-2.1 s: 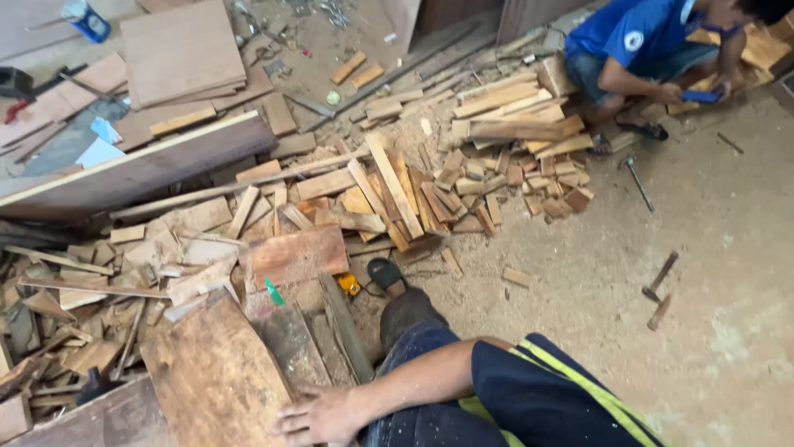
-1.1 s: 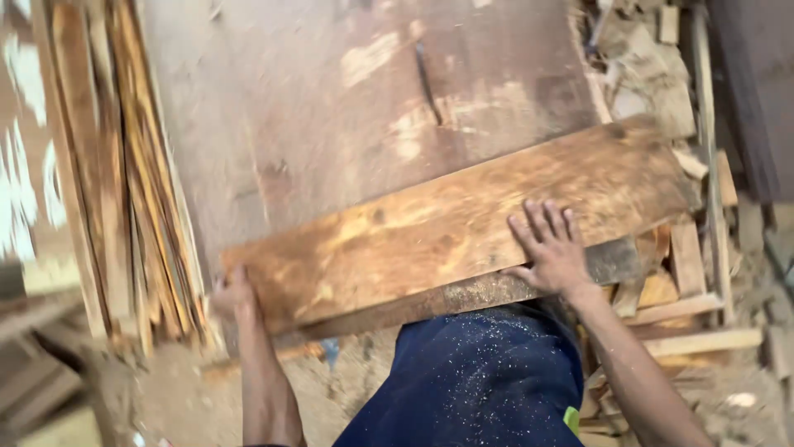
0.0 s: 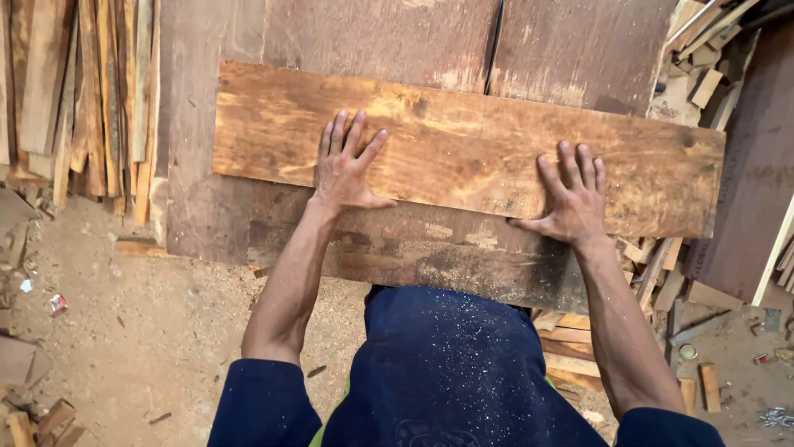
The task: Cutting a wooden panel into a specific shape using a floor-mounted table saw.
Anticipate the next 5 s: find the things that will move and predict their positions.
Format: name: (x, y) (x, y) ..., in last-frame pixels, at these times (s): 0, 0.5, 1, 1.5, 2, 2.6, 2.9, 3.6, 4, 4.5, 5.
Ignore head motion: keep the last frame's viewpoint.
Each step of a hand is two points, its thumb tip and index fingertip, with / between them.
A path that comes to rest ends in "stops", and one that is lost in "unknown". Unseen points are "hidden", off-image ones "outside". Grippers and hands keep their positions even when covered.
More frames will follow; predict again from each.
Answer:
brown wooden plank: (469, 149) (469, 135) (465, 116) (469, 95) (477, 65) (476, 84) (467, 129) (471, 62) (474, 46) (473, 33) (474, 35)
left hand: (395, 204)/(383, 130) (397, 191)/(386, 115) (398, 173)/(388, 97) (403, 152)/(391, 74) (404, 126)/(393, 42) (405, 139)/(391, 58) (411, 186)/(397, 110) (427, 121)/(424, 41) (429, 108)/(425, 25) (428, 96)/(427, 10) (431, 94)/(427, 11)
right hand: (514, 227)/(541, 157) (512, 212)/(542, 146) (517, 195)/(546, 128) (521, 173)/(552, 104) (527, 148)/(558, 71) (523, 161)/(556, 84) (506, 203)/(541, 132) (514, 142)/(549, 63) (517, 126)/(551, 46) (519, 114)/(553, 37) (520, 113)/(553, 34)

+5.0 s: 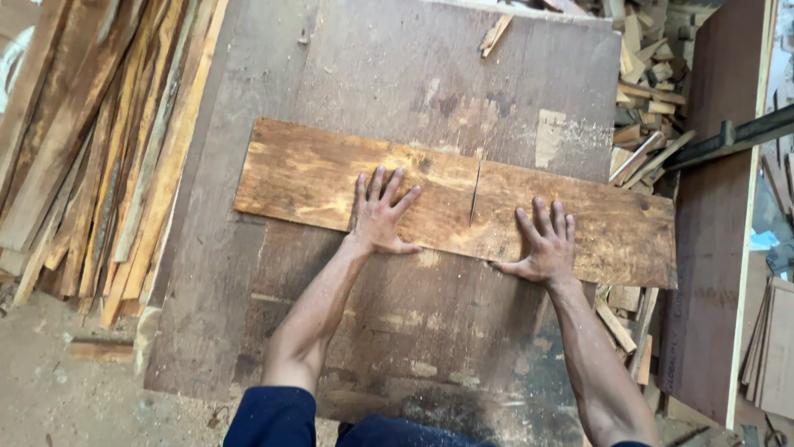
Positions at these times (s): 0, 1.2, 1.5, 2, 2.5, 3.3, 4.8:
brown wooden plank: (457, 204) (464, 183) (464, 187) (466, 190) (467, 192) (468, 192) (467, 181)
left hand: (421, 248)/(419, 185) (423, 238)/(421, 173) (425, 235)/(423, 170) (424, 238)/(420, 173) (425, 235)/(420, 170) (426, 236)/(419, 171) (426, 230)/(420, 162)
right hand: (496, 266)/(520, 207) (497, 255)/(522, 195) (499, 254)/(522, 193) (498, 257)/(522, 194) (498, 254)/(522, 192) (499, 254)/(519, 190) (499, 247)/(519, 183)

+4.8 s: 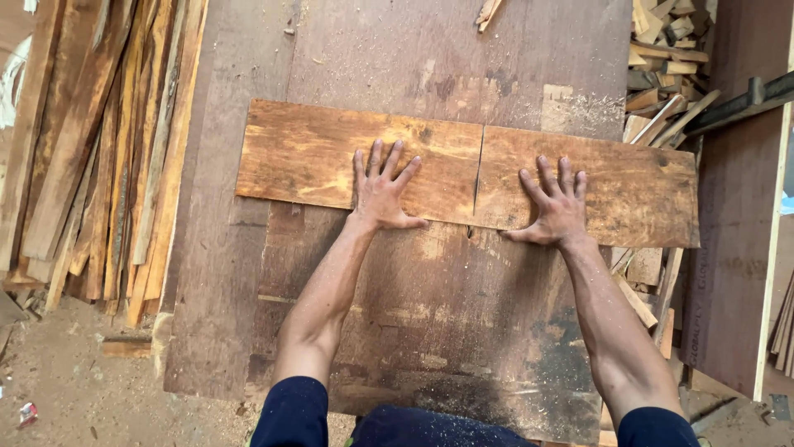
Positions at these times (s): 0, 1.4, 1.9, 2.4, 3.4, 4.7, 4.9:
brown wooden plank: (468, 174) (310, 379) (279, 368) (302, 445) (475, 438) (494, 367) (494, 362)
short rectangular wooden offcut: hidden outside (663, 431) outside outside hidden hidden
left hand: (428, 228)/(418, 158) (330, 362)/(294, 356) (309, 388)/(315, 385) outside outside outside/(434, 424) outside/(435, 417)
right hand: (505, 240)/(523, 172) (651, 433)/(647, 438) (722, 408)/(732, 411) (638, 426)/(640, 420) outside outside/(529, 444) outside/(529, 437)

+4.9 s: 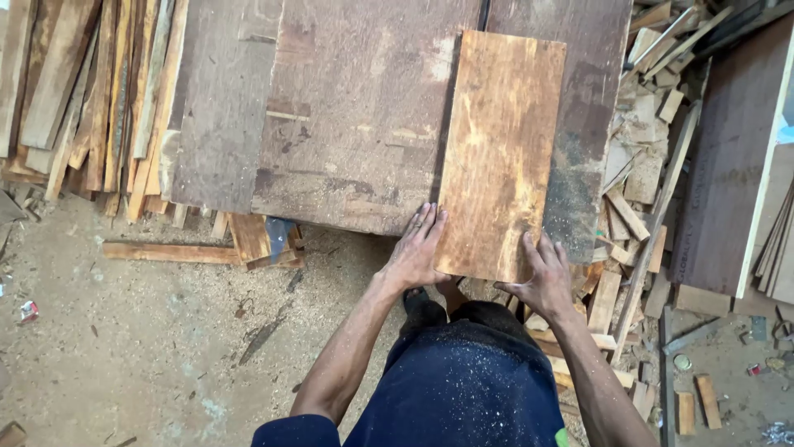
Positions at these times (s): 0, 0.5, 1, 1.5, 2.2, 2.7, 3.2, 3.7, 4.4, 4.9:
brown wooden plank: (500, 155) (501, 138) (500, 124) (494, 177) (469, 223) (447, 194) (452, 175) (412, 146) (406, 116) (410, 104)
left hand: (448, 280)/(439, 210) (452, 260)/(442, 189) (449, 243)/(442, 172) (449, 283)/(435, 226) (385, 254)/(384, 253) (432, 334)/(414, 255) (395, 312)/(398, 232) (344, 268)/(356, 196) (312, 229)/(336, 158) (314, 212)/(338, 144)
right hand: (498, 291)/(528, 233) (501, 268)/(531, 211) (499, 254)/(533, 195) (490, 303)/(524, 243) (547, 245)/(600, 225) (496, 274)/(509, 247) (527, 166)/(540, 117) (493, 142)/(502, 100) (486, 125)/(497, 94) (489, 117)/(499, 84)

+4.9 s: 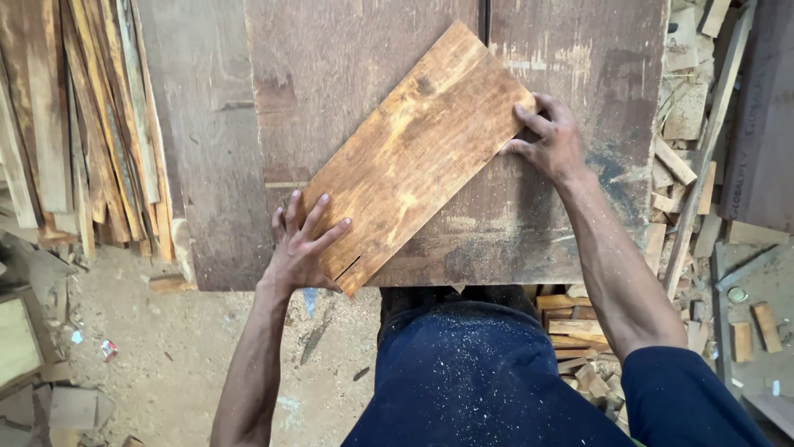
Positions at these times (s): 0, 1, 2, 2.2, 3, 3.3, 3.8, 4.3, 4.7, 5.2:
brown wooden plank: (416, 158) (398, 145) (392, 114) (391, 107) (396, 101) (393, 157) (395, 137) (390, 84) (392, 82) (390, 76)
left hand: (339, 297)/(348, 224) (361, 270)/(354, 199) (429, 173)/(406, 123) (430, 166)/(405, 115) (429, 159)/(408, 103) (430, 219)/(408, 168) (430, 196)/(410, 148) (429, 143)/(407, 90) (430, 135)/(408, 81) (430, 131)/(408, 77)
right hand: (508, 146)/(514, 109) (517, 118)/(514, 87) (513, 82)/(515, 44) (511, 76)/(515, 37) (513, 64)/(516, 24) (515, 125)/(516, 90) (514, 107)/(516, 71) (515, 47)/(517, 12) (514, 39)/(517, 5) (512, 37)/(517, 1)

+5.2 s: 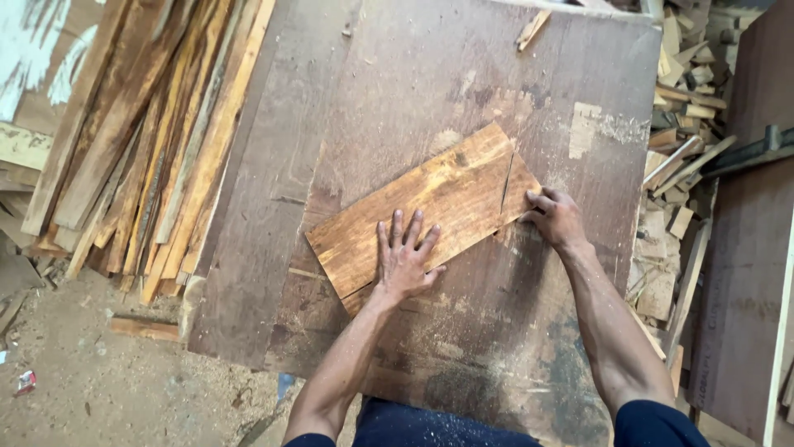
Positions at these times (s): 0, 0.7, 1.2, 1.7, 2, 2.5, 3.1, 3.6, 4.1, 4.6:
brown wooden plank: (423, 217) (410, 264) (423, 215) (421, 192) (428, 184) (405, 287) (410, 296) (414, 294) (423, 276) (422, 283)
small triangular wooden offcut: hidden hidden hidden (523, 166) (598, 30) hidden hidden hidden hidden hidden
left hand: (445, 269)/(438, 224) (432, 321)/(425, 275) (445, 269)/(436, 224) (449, 246)/(441, 201) (429, 183)/(402, 148) (389, 294)/(358, 260) (309, 368)/(343, 300) (309, 360)/(347, 300) (319, 348)/(356, 287) (324, 356)/(357, 297)
right hand: (522, 216)/(529, 193) (515, 267)/(520, 242) (524, 216)/(529, 194) (530, 193)/(535, 172) (639, 72)/(667, 62) (424, 391)/(449, 336) (333, 402)/(385, 361) (335, 401)/(382, 362) (343, 384)/(391, 345) (352, 394)/(393, 351)

